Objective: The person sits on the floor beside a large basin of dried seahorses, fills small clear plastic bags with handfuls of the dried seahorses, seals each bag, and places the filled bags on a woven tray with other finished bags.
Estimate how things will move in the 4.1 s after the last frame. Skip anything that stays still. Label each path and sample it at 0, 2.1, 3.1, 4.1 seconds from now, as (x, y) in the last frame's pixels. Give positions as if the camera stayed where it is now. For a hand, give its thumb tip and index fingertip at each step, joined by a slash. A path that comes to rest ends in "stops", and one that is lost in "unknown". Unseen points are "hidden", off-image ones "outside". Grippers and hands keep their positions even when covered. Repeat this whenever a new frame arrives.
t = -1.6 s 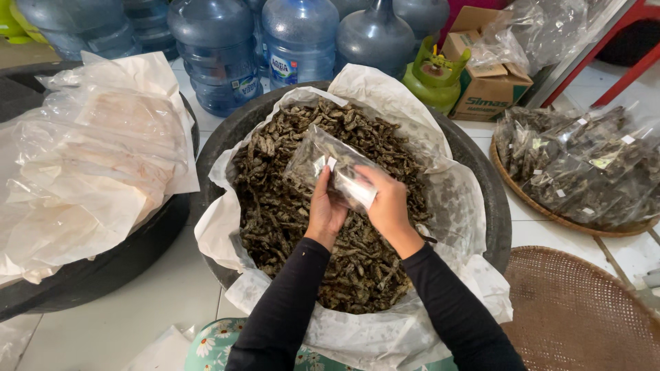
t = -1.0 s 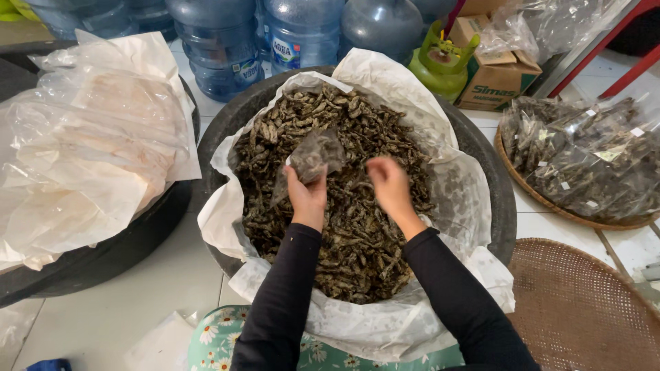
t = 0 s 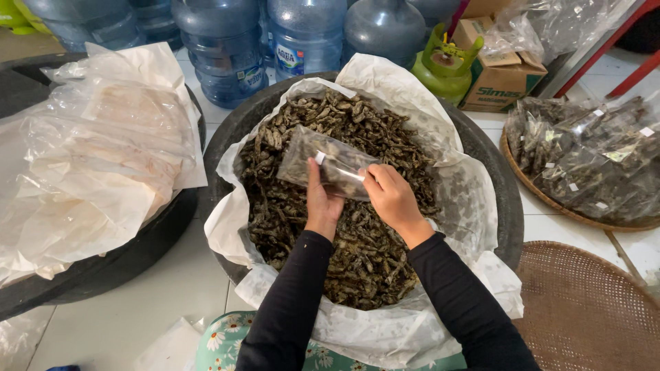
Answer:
small clear plastic bag: (328, 165) outside hidden hidden
small clear plastic bag: hidden hidden (350, 117) (420, 145)
left hand: (309, 160)/(323, 158) (116, 320)/(97, 302) (336, 148)/(336, 151) (403, 187)/(413, 163)
right hand: (366, 181)/(364, 175) (629, 362)/(645, 346) (360, 179)/(352, 163) (417, 146)/(433, 120)

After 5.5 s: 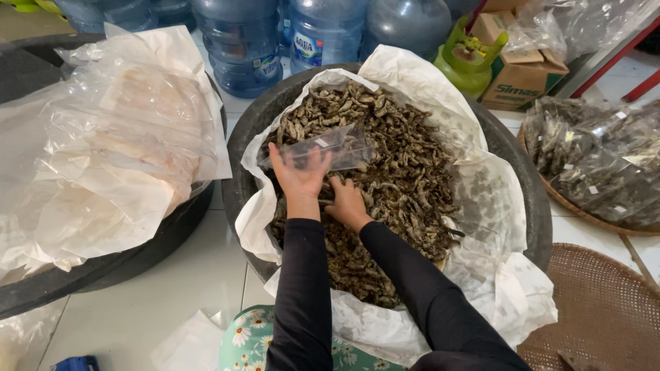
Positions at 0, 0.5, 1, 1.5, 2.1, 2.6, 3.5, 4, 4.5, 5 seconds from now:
small clear plastic bag: (322, 150) (330, 151) (336, 152) (337, 150) (341, 151) (338, 148) (335, 148) (336, 139) stops
handful of dried seahorses: (335, 191) (423, 160) (425, 105) (404, 112) (377, 129) (385, 123) (366, 123) (352, 126) (345, 139) (335, 149)
left hand: (272, 146)/(288, 150) (280, 153)/(305, 168) (290, 153)/(314, 168) (289, 153)/(316, 166) (286, 163)/(320, 155) (285, 165)/(318, 167) (295, 160)/(327, 151) (290, 162)/(322, 139) stops
right hand: (326, 211)/(330, 177) (425, 178)/(418, 146) (433, 129)/(433, 86) (415, 131)/(410, 89) (383, 146)/(384, 115) (395, 131)/(393, 110) (386, 114)/(384, 102) (379, 102)/(376, 88) (365, 99)/(363, 89) (370, 132)/(367, 117)

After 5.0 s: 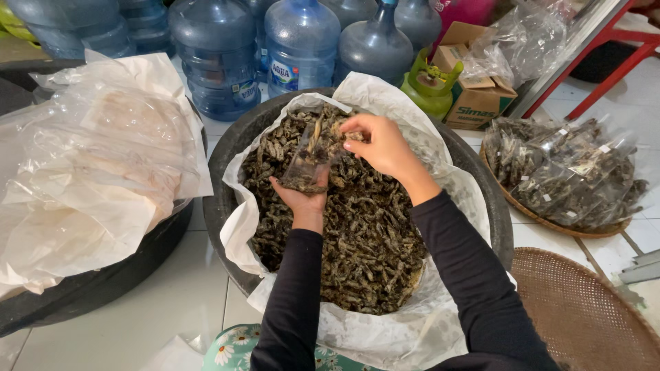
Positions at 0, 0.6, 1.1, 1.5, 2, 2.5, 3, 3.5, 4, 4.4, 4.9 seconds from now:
small clear plastic bag: (312, 158) (312, 155) (315, 155) (320, 163) (335, 176) (327, 171) (335, 171) (295, 163) (293, 163) (297, 165) (338, 171)
handful of dried seahorses: (313, 165) (310, 165) (311, 162) (317, 169) (329, 175) (327, 176) (332, 176) (288, 171) (289, 169) (292, 172) hidden
handful of dried seahorses: hidden hidden hidden hidden hidden hidden hidden hidden hidden (333, 193) (400, 151)
left hand: (271, 179)/(298, 154) (270, 183)/(296, 160) (263, 178)/(298, 159) (264, 177)/(296, 155) (297, 168)/(317, 154) (290, 171)/(301, 155) (313, 161)/(324, 157) (258, 168)/(268, 160) (259, 167)/(268, 161) (263, 167)/(274, 160) (301, 176)/(312, 172)
right hand: (345, 145)/(342, 132) (326, 181)/(326, 175) (377, 164)/(376, 159) (402, 157)/(400, 153) (347, 188)/(341, 179) (366, 180)/(372, 176) (357, 184)/(353, 176) (325, 222)/(332, 191) (286, 237)/(290, 200) (327, 212)/(328, 181) (392, 164)/(409, 139)

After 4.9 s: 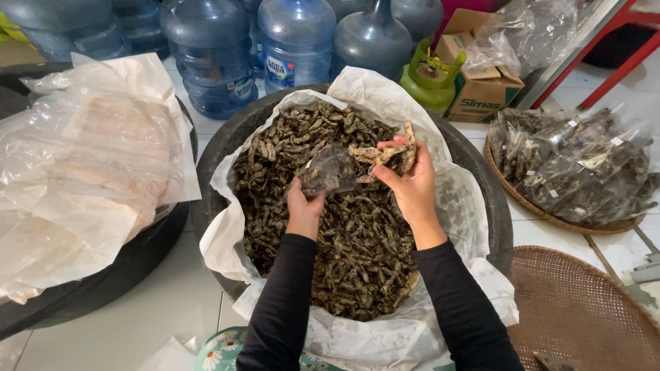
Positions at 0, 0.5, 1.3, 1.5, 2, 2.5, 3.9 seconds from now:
small clear plastic bag: (330, 171) (339, 170) (316, 168) (316, 171) (331, 170) (321, 169) (323, 170)
handful of dried seahorses: (386, 155) (378, 161) (342, 164) (339, 168) (345, 173) (338, 171) (337, 168)
left hand: (292, 177)/(305, 172) (312, 180)/(318, 170) (286, 178)/(297, 162) (285, 178)/(296, 164) (300, 173)/(318, 159) (289, 177)/(305, 161) (296, 165)/(310, 157)
right hand: (377, 168)/(396, 141) (365, 172)/(381, 156) (364, 183)/(357, 177) (366, 182)/(361, 177) (363, 185)/(354, 161) (366, 189)/(363, 177) (371, 175)/(374, 167)

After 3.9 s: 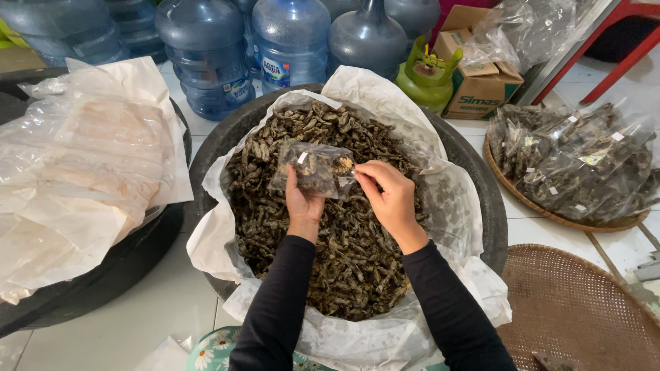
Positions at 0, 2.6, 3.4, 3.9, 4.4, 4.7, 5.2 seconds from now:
small clear plastic bag: (313, 170) outside hidden hidden hidden hidden hidden
small clear plastic bag: hidden hidden hidden (278, 82) (359, 141) (402, 170) (302, 177)
left hand: (287, 165)/(301, 157) (166, 352)/(166, 342) outside (313, 150)/(309, 160) (359, 182)/(357, 162) (397, 212)/(394, 186) (296, 161)/(282, 137)
right hand: (357, 174)/(360, 166) outside (339, 196)/(334, 190) (359, 192)/(355, 176) (363, 184)/(361, 156) (402, 161)/(412, 140) (314, 215)/(314, 181)

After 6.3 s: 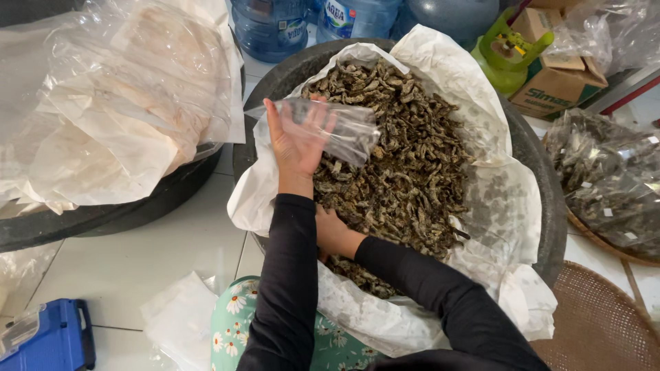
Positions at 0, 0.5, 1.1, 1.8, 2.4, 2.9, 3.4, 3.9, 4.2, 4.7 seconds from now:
small clear plastic bag: (322, 129) (356, 128) (374, 145) (372, 140) (368, 133) (371, 137) (366, 131) (341, 125) (352, 127) (366, 136)
handful of dried seahorses: hidden (397, 192) (441, 145) (420, 117) (414, 112) (402, 124) (366, 134) (337, 135) (348, 139) (360, 146)
handful of dried seahorses: hidden hidden hidden hidden hidden hidden hidden hidden (377, 210) (434, 145)
left hand: (267, 106)/(290, 95) (306, 130)/(329, 139) (325, 138)/(345, 157) (317, 147)/(354, 143) (310, 154)/(346, 149) (313, 152)/(357, 135) (306, 154)/(350, 135) (294, 137)/(326, 119) (304, 136)/(345, 115) (313, 145)/(340, 137)
right hand: (319, 260)/(293, 223) (400, 204)/(396, 195) (450, 153)/(441, 144) (411, 88)/(417, 99) (407, 81)/(418, 94) (378, 84)/(396, 89) (395, 65)/(389, 79) (367, 221)/(384, 192) (362, 231)/(373, 207) (423, 163)/(428, 157)

